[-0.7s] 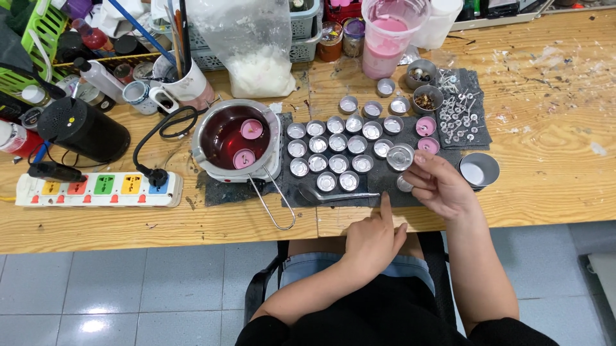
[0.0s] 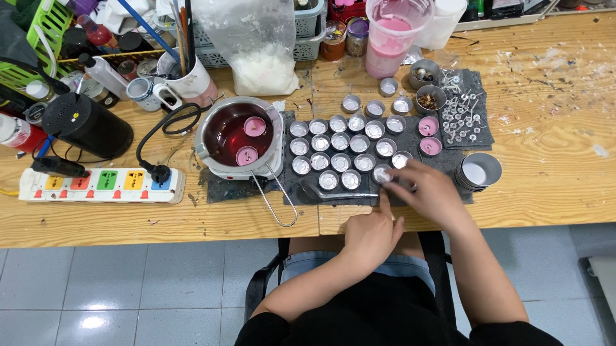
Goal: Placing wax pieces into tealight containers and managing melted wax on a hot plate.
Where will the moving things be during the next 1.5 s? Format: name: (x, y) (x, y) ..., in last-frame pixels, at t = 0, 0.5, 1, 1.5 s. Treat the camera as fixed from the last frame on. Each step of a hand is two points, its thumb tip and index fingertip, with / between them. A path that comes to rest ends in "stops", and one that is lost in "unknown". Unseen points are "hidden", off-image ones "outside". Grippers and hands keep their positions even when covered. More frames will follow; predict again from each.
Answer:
silver tealight cup: (400, 160) (399, 160) (405, 146) (402, 145)
left hand: (401, 220)/(380, 191) (405, 214)/(387, 184) (406, 215)/(387, 183) (387, 176)/(382, 164)
right hand: (388, 187)/(388, 174) (396, 172)/(400, 169) (400, 157)/(405, 153) (400, 161)/(403, 155)

